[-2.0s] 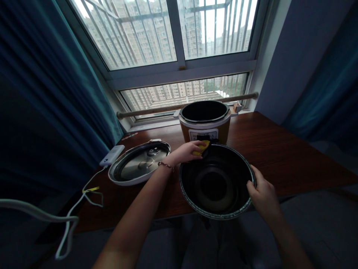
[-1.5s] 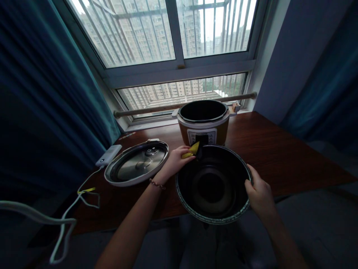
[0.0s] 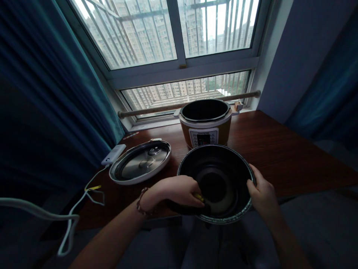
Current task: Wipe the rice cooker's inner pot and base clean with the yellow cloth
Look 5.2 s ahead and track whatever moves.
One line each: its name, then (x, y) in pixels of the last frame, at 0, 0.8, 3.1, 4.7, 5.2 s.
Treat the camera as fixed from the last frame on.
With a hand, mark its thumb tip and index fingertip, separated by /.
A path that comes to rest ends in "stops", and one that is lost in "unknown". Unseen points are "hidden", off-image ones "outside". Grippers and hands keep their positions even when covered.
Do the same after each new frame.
yellow cloth with black trim: (200, 200) (205, 150) hidden (224, 182) (224, 180)
left hand: (203, 207)/(194, 206) (205, 162)/(208, 162) unknown
right hand: (249, 178)/(247, 164) (249, 178)/(247, 164) (249, 179)/(247, 163) (206, 167)/(207, 161) (218, 173)/(220, 176)

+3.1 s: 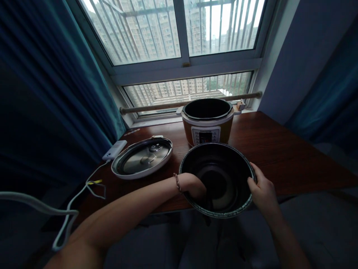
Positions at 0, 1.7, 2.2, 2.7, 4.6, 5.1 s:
yellow cloth with black trim: hidden (223, 180) (224, 177) (254, 162) (263, 174) (251, 168)
right hand: (249, 176)/(247, 161) (207, 164)/(207, 159) (219, 170)/(220, 174) (267, 155)/(266, 160) (250, 194)/(252, 189) (242, 184)/(242, 178)

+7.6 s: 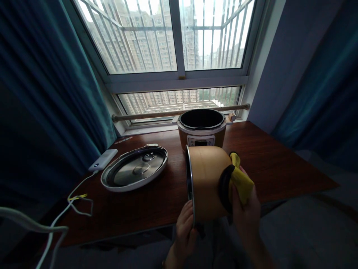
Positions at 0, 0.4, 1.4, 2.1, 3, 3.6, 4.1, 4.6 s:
yellow cloth with black trim: (236, 182) (236, 188) (234, 171) (239, 181) (216, 187) (254, 191) (241, 190) (206, 192)
left hand: (194, 230)/(201, 211) (190, 211)/(195, 199) (197, 240)/(200, 218) (199, 236)/(200, 212) (200, 233)/(203, 216) (200, 239)/(203, 218) (197, 228)/(201, 213) (196, 225)/(201, 209)
right hand: (233, 188)/(241, 172) (234, 199)/(240, 181) (234, 184)/(237, 166) (237, 193)/(245, 176) (218, 208)/(216, 186) (245, 194)/(242, 190) (235, 202)/(240, 184) (208, 209)/(205, 188)

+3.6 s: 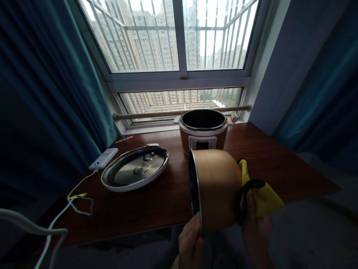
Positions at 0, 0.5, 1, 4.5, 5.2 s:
gold inner pot with black interior: (216, 190) (211, 185) (214, 182) (214, 186) (220, 183)
yellow cloth with black trim: (256, 194) (243, 193) (208, 194) (243, 178) (234, 145)
left hand: (201, 242)/(205, 221) (198, 231)/(202, 215) (197, 227)/(201, 210) (242, 250)/(245, 233) (227, 260)/(223, 238)
right hand: (248, 197)/(244, 193) (237, 204)/(242, 186) (210, 212)/(207, 191) (253, 192)/(249, 174) (236, 151)/(237, 145)

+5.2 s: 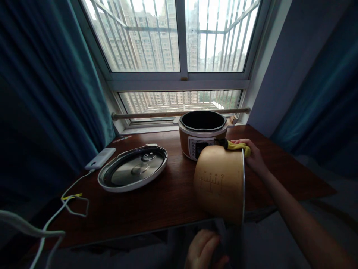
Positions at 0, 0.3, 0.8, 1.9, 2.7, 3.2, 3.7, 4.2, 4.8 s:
gold inner pot with black interior: (220, 184) (228, 182) (228, 181) (226, 184) (206, 183) (206, 184) (207, 181) (208, 184) (205, 183)
yellow cloth with black trim: (234, 146) (237, 143) (277, 135) (235, 185) (217, 182) (214, 188) (208, 202) (202, 201) (207, 204)
left hand: (227, 262)/(222, 240) (231, 260)/(228, 242) (211, 216)/(207, 203) (252, 202)/(245, 173) (230, 177)/(224, 158) (224, 195)/(227, 178) (213, 212)/(218, 198) (211, 206)/(213, 187) (219, 224)/(223, 210)
right hand: (236, 152)/(237, 146) (238, 150)/(238, 144) (274, 137)/(271, 134) (249, 217)/(239, 210) (244, 209)/(229, 202) (226, 219)/(217, 216) (227, 214)/(222, 208) (230, 209)/(222, 212) (227, 197)/(217, 194)

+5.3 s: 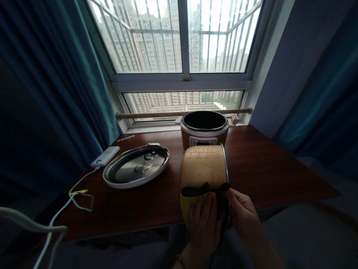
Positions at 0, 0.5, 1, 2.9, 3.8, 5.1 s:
yellow cloth with black trim: (201, 205) (188, 201) (206, 199) (187, 208) (202, 201) (204, 206)
left hand: (217, 217)/(216, 199) (196, 201)/(193, 183) (223, 218)/(231, 205) (199, 224)/(210, 215) (213, 223)/(221, 208) (217, 232)/(227, 217)
right hand: (225, 192)/(217, 196) (228, 176)/(216, 179) (224, 165)/(217, 167) (221, 159)/(217, 166) (223, 182)/(216, 181) (224, 179)/(214, 180)

